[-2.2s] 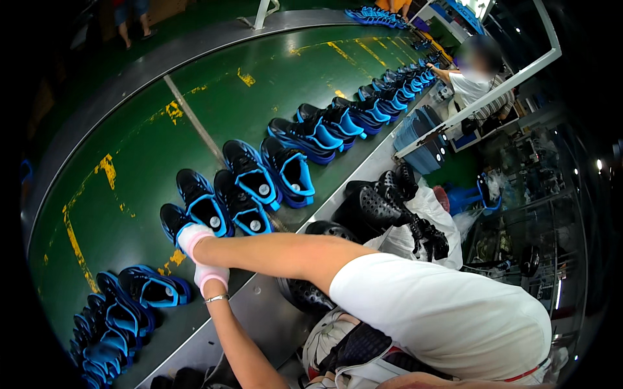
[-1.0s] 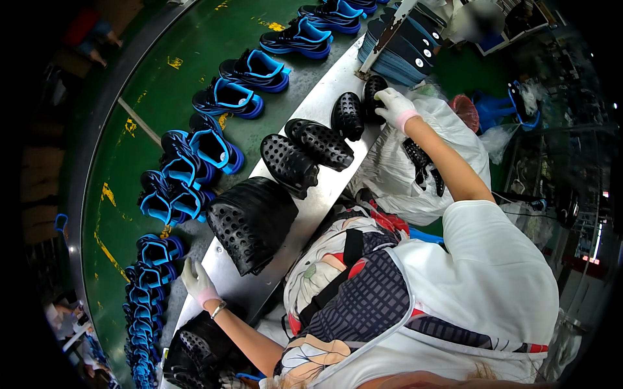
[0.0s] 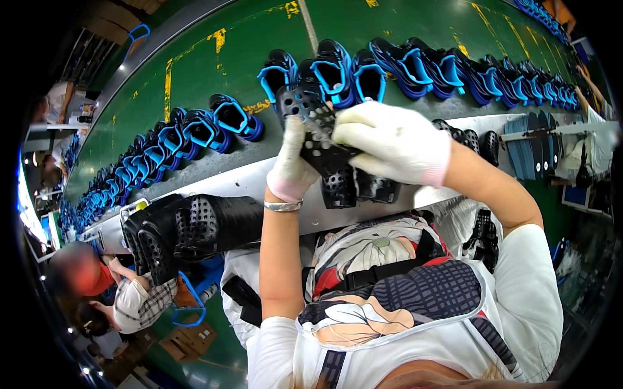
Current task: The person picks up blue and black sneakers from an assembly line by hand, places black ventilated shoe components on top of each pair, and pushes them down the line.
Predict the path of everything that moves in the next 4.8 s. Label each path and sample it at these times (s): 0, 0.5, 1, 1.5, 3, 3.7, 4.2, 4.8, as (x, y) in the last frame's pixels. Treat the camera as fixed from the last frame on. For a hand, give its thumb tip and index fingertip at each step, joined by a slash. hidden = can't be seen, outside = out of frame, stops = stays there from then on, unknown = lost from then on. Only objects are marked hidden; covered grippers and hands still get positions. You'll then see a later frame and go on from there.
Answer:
blue and black sneaker: (277, 78) (277, 78) (274, 82) (272, 86) (242, 107) stops
blue and black sneaker: (310, 76) (310, 76) (310, 76) (310, 76) (310, 76) (310, 76) (310, 76) (289, 85)
black perforated shoe insert: (313, 126) (271, 109) (280, 92) hidden hidden hidden hidden hidden
black perforated shoe insert: hidden hidden hidden hidden (501, 146) (507, 119) (307, 134) (297, 95)
left hand: (293, 118)/(329, 105) (259, 106)/(276, 99) (292, 110)/(287, 106) (299, 113)/(294, 115) (310, 113)/(295, 102) (305, 112)/(299, 103) (282, 107)/(293, 101) (304, 116)/(296, 107)
right hand: (361, 154)/(347, 133) (284, 119)/(305, 107) (284, 90)/(312, 86) (275, 99)/(283, 96) (485, 171)/(489, 153) (512, 147)/(520, 134) (329, 152)/(334, 126) (312, 100)/(323, 97)

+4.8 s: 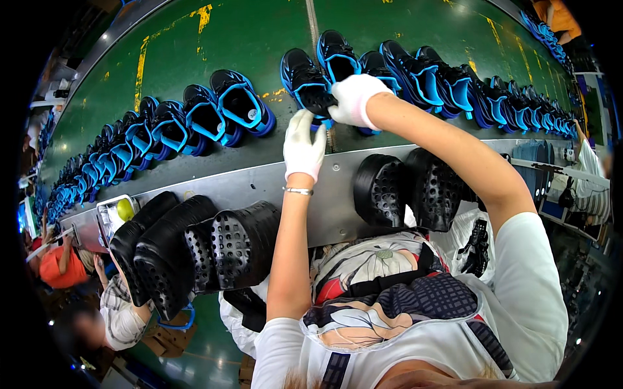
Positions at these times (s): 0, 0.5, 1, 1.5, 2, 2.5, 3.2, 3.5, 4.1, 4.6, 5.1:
blue and black sneaker: (305, 84) (302, 82) (300, 82) (299, 91) (297, 98) (290, 92) (275, 91) stops
black perforated shoe insert: hidden hidden hidden hidden hidden hidden (508, 169) (508, 169) (509, 172) (506, 173) (505, 145)
left hand: (321, 124)/(311, 112) (326, 120)/(318, 114) (325, 120)/(319, 123) (307, 103)/(287, 99) (298, 103)/(287, 109) (276, 93)/(258, 94) (371, 86)/(342, 94) (359, 107)/(336, 95) (331, 134)/(320, 125) (337, 143)/(326, 133) (456, 120)/(446, 109)
right hand: (337, 110)/(346, 105) (316, 103)/(314, 97) (304, 97)/(308, 92) (319, 74)/(327, 71) (304, 100)/(308, 92) (301, 90)/(308, 85) (522, 181)/(522, 177) (500, 186)/(506, 175) (502, 182)/(505, 175) (511, 177)/(512, 167) (519, 149)/(523, 132)

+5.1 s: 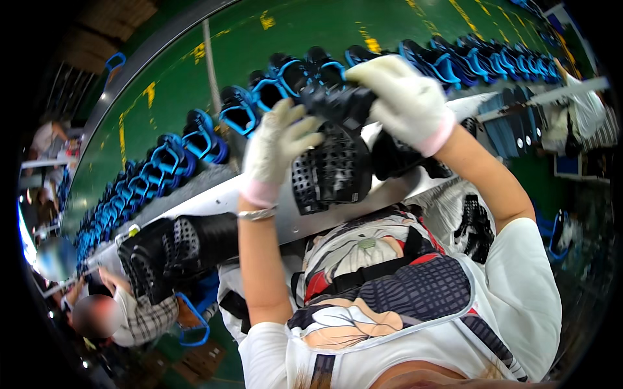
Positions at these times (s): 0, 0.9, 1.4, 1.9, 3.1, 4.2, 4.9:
blue and black sneaker: (238, 112) (238, 112) (235, 108) (233, 106) (208, 134) stops
blue and black sneaker: (268, 92) (268, 92) (268, 92) (268, 92) (268, 92) (268, 92) (252, 97)
black perforated shoe insert: (338, 105) (243, 120) hidden hidden hidden hidden hidden
black perforated shoe insert: hidden hidden hidden hidden (464, 132) (245, 136) hidden
left hand: (258, 114)/(289, 102) (261, 138)/(249, 130) (269, 128)/(268, 131) (267, 135)/(264, 136) (262, 153)/(257, 146) (216, 119)/(234, 119) (282, 121)/(280, 126)
right hand: (376, 97)/(361, 75) (252, 121)/(274, 112) (244, 119)/(248, 116) (222, 112)/(223, 105) (469, 150)/(475, 131) (255, 148)/(273, 138) (260, 112)/(268, 107)

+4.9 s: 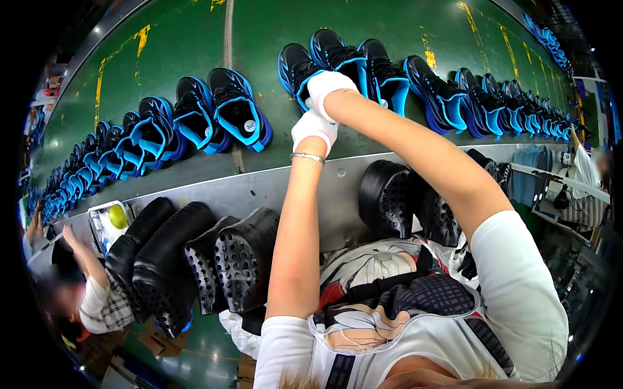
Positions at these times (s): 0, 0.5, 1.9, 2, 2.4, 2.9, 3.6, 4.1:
blue and black sneaker: (302, 76) (296, 76) (273, 98) stops
blue and black sneaker: (340, 60) (340, 60) (340, 60) (340, 60) (340, 60) (340, 60) (316, 74) (321, 66)
black perforated shoe insert: hidden hidden (528, 171) (530, 159) (395, 168) (363, 100) hidden hidden
left hand: (333, 118)/(323, 120) (325, 120)/(318, 121) (357, 162)/(343, 145) (405, 155)/(389, 132) (379, 152)/(391, 132) (366, 115)/(351, 101) (352, 119)/(340, 122) (345, 113)/(333, 109)
right hand: (310, 100)/(317, 95) (298, 85)/(303, 86) (526, 187)/(531, 179) (528, 187)/(535, 175) (433, 199)/(430, 168) (379, 115)/(397, 111) (329, 99)/(334, 95) (333, 93)/(334, 86)

